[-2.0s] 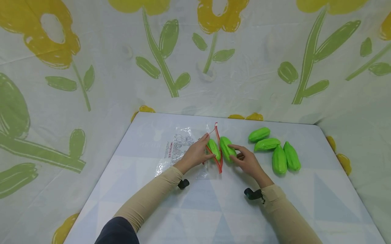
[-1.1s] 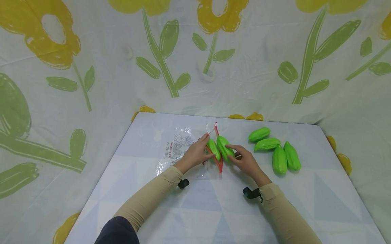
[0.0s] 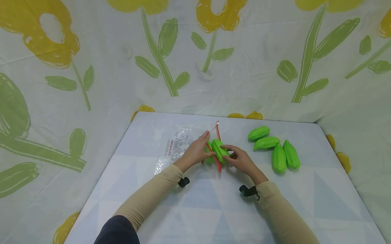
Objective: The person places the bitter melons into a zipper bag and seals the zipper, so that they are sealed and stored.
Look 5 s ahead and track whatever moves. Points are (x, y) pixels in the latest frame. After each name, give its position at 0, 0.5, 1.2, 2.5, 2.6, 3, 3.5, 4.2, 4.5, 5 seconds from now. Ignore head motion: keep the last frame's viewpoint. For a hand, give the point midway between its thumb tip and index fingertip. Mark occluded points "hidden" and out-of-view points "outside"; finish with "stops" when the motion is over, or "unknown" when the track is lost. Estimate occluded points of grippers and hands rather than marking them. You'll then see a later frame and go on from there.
right hand: (220, 152) (220, 149) (219, 149) (218, 150) (218, 150) (216, 151) (216, 151) (220, 151) (224, 151) (232, 151)

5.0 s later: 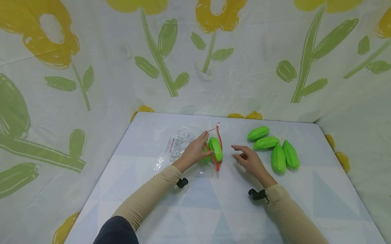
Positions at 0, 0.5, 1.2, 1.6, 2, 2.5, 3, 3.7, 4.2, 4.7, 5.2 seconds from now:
green bitter melon: (279, 159) (279, 159) (279, 159) (279, 159) (279, 159) (278, 160) (278, 159) (272, 161) (263, 162) (254, 160) (247, 158)
right hand: (232, 151) (243, 152) (261, 154) (272, 155) (279, 157) (281, 160) (278, 160) (272, 163) (263, 164) (254, 162) (246, 159)

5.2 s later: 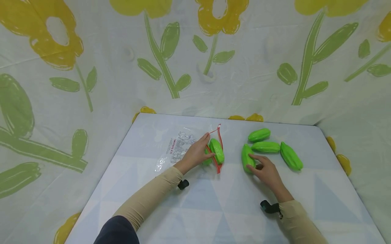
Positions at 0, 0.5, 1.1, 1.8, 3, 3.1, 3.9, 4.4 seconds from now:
green bitter melon: (248, 159) (244, 157) (242, 154) (234, 151) (226, 150) (226, 150) (221, 151) (220, 150)
right hand: (247, 161) (243, 159) (241, 156) (235, 155) (227, 155) (226, 155) (222, 154) (220, 152)

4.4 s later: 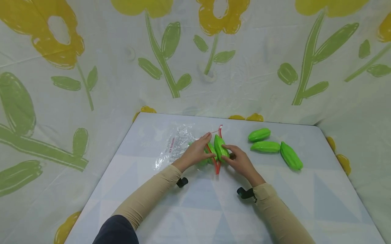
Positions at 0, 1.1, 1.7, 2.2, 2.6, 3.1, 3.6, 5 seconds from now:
right hand: (221, 152) (216, 151) (214, 154) (214, 154) (216, 154) (222, 154) (236, 153) (273, 152)

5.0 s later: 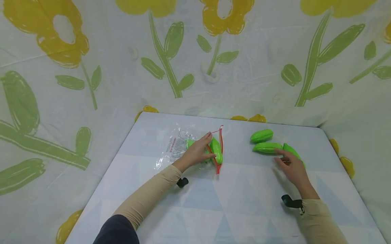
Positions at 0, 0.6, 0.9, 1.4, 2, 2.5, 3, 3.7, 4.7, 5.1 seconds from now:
green bitter melon: (292, 152) (291, 157) (292, 158) (292, 159) (289, 162) (284, 165) (284, 164) (282, 161) (267, 159) (260, 158)
right hand: (275, 154) (291, 153) (295, 154) (293, 159) (289, 163) (285, 165) (286, 165) (285, 163) (269, 161) (261, 161)

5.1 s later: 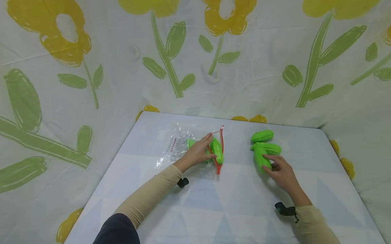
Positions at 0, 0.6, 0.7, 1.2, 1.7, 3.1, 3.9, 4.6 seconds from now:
green bitter melon: (261, 158) (255, 157) (254, 157) (248, 157) (243, 157) (229, 154) (223, 153) (220, 152)
right hand: (262, 161) (255, 161) (254, 161) (248, 161) (243, 160) (230, 158) (223, 156) (220, 155)

